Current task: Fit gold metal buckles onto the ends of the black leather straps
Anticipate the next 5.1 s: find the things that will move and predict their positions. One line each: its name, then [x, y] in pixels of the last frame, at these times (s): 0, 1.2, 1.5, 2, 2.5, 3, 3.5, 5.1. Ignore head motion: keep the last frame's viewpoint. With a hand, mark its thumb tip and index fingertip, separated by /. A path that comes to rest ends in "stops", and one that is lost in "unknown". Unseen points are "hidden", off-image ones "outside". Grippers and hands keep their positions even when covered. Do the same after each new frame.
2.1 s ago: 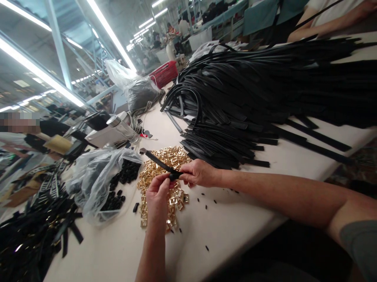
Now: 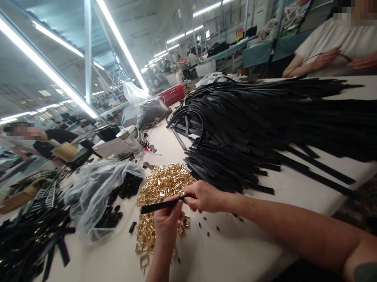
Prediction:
short black leather strap with gold buckle: [163, 205] [167, 208] [164, 207] [162, 197] [162, 204] [156, 218] [167, 209] hidden
small black keeper loop: [181, 199] [182, 206] [181, 204] [177, 198] [178, 203] [179, 209] [183, 202] hidden
left hand: [180, 201]/[177, 197] [178, 201]/[179, 201] [178, 199]/[179, 198] [175, 198]/[178, 191] [177, 202]/[180, 196] [177, 208]/[179, 204] [181, 204]/[179, 199] [37, 245]/[45, 242]
right hand: [186, 202]/[189, 206] [188, 206]/[192, 207] [184, 203]/[187, 207] [177, 202]/[184, 204] [177, 201]/[188, 204] [181, 206]/[186, 207] [186, 202]/[189, 200] [195, 161]/[194, 164]

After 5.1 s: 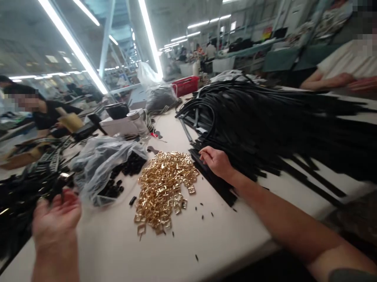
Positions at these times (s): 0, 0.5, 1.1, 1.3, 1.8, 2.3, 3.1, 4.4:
short black leather strap: hidden [204, 162] [184, 170] [178, 178] [184, 185] [184, 189] [184, 185] [183, 193]
left hand: [51, 198]/[59, 196] [158, 179]/[156, 174] [165, 182]/[166, 175] [168, 182]/[168, 180] [177, 187]/[172, 177] [181, 192]/[182, 188] [177, 189]/[180, 201] [150, 178]/[154, 184]
right hand: [202, 152]/[201, 155] [200, 169]/[205, 165] [196, 165]/[194, 166] [190, 173]/[187, 175] [183, 189]/[181, 184] [184, 191]/[186, 190] [188, 185]/[189, 184] [186, 193]/[189, 195]

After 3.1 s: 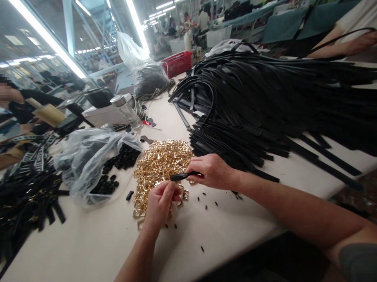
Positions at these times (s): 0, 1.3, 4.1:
short black leather strap: [183, 176] [182, 186] [189, 175]
left hand: [174, 182]/[179, 194] [142, 173]/[148, 179] [186, 177]/[181, 177]
right hand: [186, 176]/[189, 174] [185, 185]/[189, 187] [186, 186]/[193, 179]

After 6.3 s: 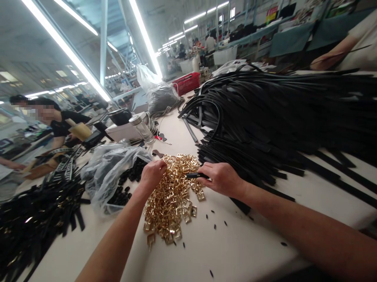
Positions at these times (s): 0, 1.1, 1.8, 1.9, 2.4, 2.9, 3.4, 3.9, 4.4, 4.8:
short black leather strap: [197, 175] [197, 185] [200, 182] [197, 183] [195, 175] [192, 189] stops
gold metal buckle: [164, 165] [181, 187] [190, 188] [191, 189] [189, 191] [181, 186] [180, 186] [189, 191] stops
left hand: [165, 167]/[166, 169] [179, 188]/[175, 183] [191, 192]/[188, 188] [191, 193]/[188, 187] [190, 192]/[187, 191] [180, 186]/[176, 186] [181, 186]/[177, 182] [188, 194]/[182, 185] [189, 192]/[186, 187] [189, 192]/[184, 191]
right hand: [197, 177]/[201, 176] [195, 188]/[194, 185] [190, 190]/[195, 191] [192, 190]/[194, 191] [197, 176]/[200, 185] [193, 192]/[194, 196] [193, 191]/[195, 196] [195, 197]/[194, 197] [192, 197]/[191, 199] [191, 197]/[195, 202]

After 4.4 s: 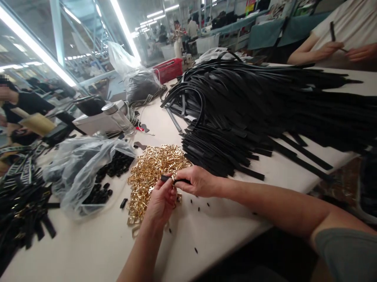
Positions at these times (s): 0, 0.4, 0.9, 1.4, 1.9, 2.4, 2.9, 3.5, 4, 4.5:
left hand: [173, 180]/[170, 176] [173, 181]/[168, 180] [167, 178]/[162, 179] [174, 179]/[169, 179] [172, 179]/[170, 182] [173, 181]/[170, 182] [173, 180]/[168, 179] [179, 183]/[171, 170] unknown
right hand: [176, 186]/[175, 188] [175, 185]/[180, 189] [181, 181]/[179, 184] [177, 180]/[180, 185] [176, 181]/[179, 183] [177, 184]/[178, 184] [176, 178]/[181, 182] [179, 191]/[183, 188] unknown

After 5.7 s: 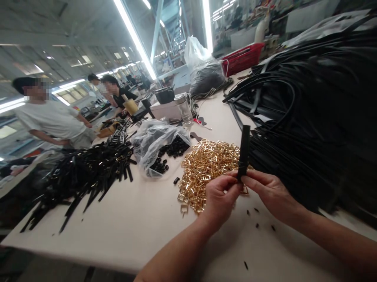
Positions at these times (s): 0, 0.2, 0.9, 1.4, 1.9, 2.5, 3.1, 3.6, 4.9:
short black leather strap: [244, 154] [245, 149] [234, 151] [225, 160] [227, 159] [225, 163] [223, 165] [223, 166] [214, 175]
small black keeper loop: hidden hidden [166, 160] [218, 177] [226, 176] [232, 177] [234, 181] [230, 177] [233, 180]
left hand: [243, 183]/[243, 188] [240, 184]/[241, 182] [166, 168]/[168, 169] [218, 175]/[215, 172] [226, 176]/[221, 173] [232, 180]/[226, 174] [237, 186]/[234, 182] unknown
right hand: [241, 177]/[231, 173] [245, 173]/[236, 172] [245, 176]/[245, 187] [243, 180]/[245, 188] [239, 179]/[243, 189] [237, 183]/[239, 189] [234, 189]/[235, 191] [234, 187]/[232, 188] [241, 184]/[243, 190]

